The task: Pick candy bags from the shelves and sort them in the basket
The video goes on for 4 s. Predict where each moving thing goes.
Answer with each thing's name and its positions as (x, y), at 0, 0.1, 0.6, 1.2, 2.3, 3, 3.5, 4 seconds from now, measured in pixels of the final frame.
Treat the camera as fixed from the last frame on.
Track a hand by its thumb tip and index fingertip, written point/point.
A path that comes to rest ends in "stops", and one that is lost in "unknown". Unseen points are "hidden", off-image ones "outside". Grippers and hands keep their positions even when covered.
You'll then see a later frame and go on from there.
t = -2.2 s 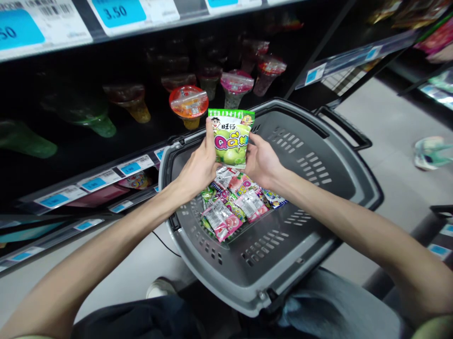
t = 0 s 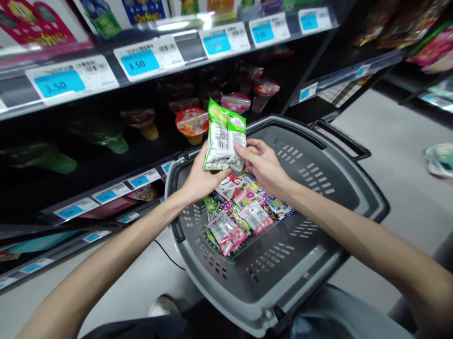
green apple QQ candy bag: (226, 138) (230, 142) (240, 137) (245, 145) (247, 143) (252, 139) (279, 161) (230, 147)
left hand: (238, 170)/(224, 138) (241, 172)/(227, 137) (237, 162)/(233, 151) (239, 174)/(238, 163) (240, 173)/(239, 161) (244, 167)/(242, 159) (249, 182)/(251, 170) (233, 166)/(226, 151)
right hand: (237, 145)/(243, 144) (239, 143)/(237, 144) (260, 130)/(249, 136) (268, 123)/(258, 125) (267, 123)/(260, 124) (273, 118)/(264, 122) (259, 133)/(251, 137) unknown

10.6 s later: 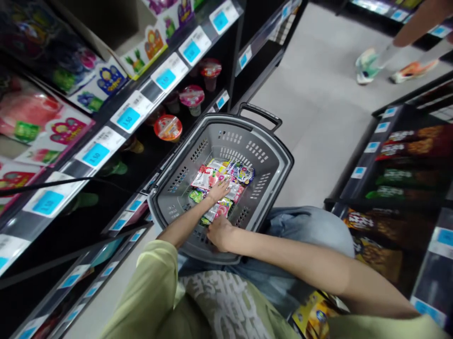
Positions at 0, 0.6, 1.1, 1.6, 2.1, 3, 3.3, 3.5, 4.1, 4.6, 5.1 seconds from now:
pink peach QQ candy bag: (234, 192) (234, 192) (243, 167) (227, 143) (229, 140) (233, 140) (230, 145) (230, 145) (220, 140) (227, 145) (224, 139)
left hand: (224, 192)/(230, 190) (232, 197)/(232, 191) (225, 172)/(228, 169) (207, 146)/(217, 146) (226, 156)/(222, 150) (228, 158)/(228, 165) (225, 158)/(224, 168) (225, 157)/(224, 167) (219, 158)/(218, 155) (223, 166)/(220, 167) (215, 155)/(213, 164)
right hand: (216, 252)/(213, 237) (213, 255)/(210, 233) (235, 182)/(225, 166) (228, 141)/(231, 125) (233, 115)/(234, 114) (227, 108)/(234, 115) (220, 114)/(227, 119) (221, 113)/(228, 118) (207, 115)/(215, 118) (219, 119)/(225, 121) (222, 110)/(230, 115)

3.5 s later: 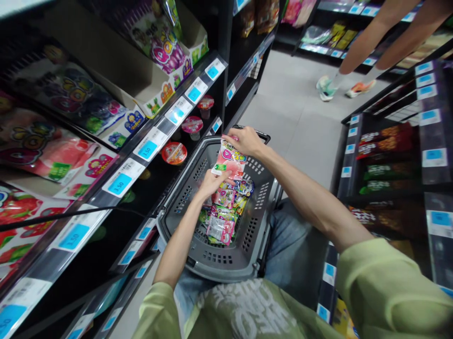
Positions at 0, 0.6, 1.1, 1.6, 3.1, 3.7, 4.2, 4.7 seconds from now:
pink peach QQ candy bag: (231, 162) (221, 159) (228, 163) (224, 157) (223, 153) (233, 150) (233, 152) (233, 155)
left hand: (232, 173)/(231, 182) (225, 175)/(223, 172) (230, 182)/(227, 183) (223, 172)/(220, 181) (221, 172)/(222, 183) (223, 176)/(224, 184) (212, 190)/(212, 190) (220, 265)/(222, 265)
right hand: (223, 137)/(228, 140) (211, 140)/(217, 141) (221, 142)/(226, 142) (223, 134)/(229, 138) (224, 130)/(230, 134) (225, 138)/(233, 137) unknown

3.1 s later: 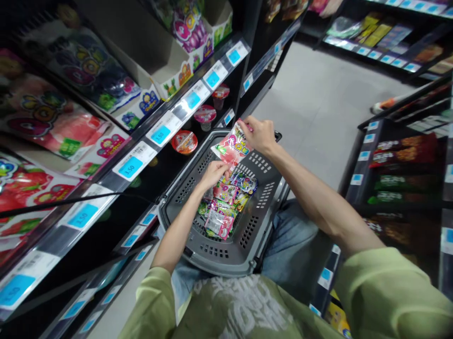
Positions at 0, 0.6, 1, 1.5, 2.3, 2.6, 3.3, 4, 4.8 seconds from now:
pink peach QQ candy bag: (233, 147) (240, 147) (239, 151) (238, 154) (230, 169) (231, 174) (224, 176) (220, 175) (221, 167)
left hand: (231, 165)/(231, 177) (233, 170)/(232, 178) (222, 183)/(221, 182) (221, 257)/(223, 258) (223, 199)/(224, 201) (223, 192)/(218, 179) (215, 187)/(209, 175) (211, 191)/(205, 178) (210, 193)/(194, 178)

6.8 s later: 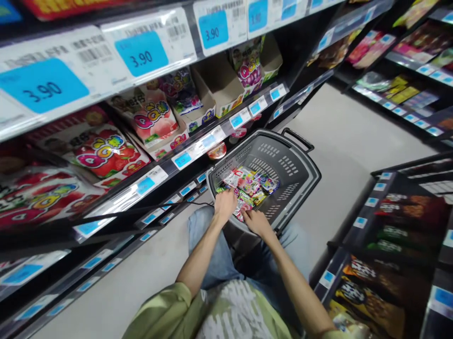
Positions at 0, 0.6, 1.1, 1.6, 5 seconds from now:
pink and silver candy bag: (242, 209) (243, 206) (239, 204) (239, 204) (217, 201)
left hand: (233, 194)/(233, 192) (241, 207)/(236, 201) (236, 205)/(231, 199) unknown
right hand: (241, 211)/(244, 218) (241, 216)/(244, 220) (237, 217)/(240, 219) (237, 215)/(240, 217) (207, 215)/(206, 210)

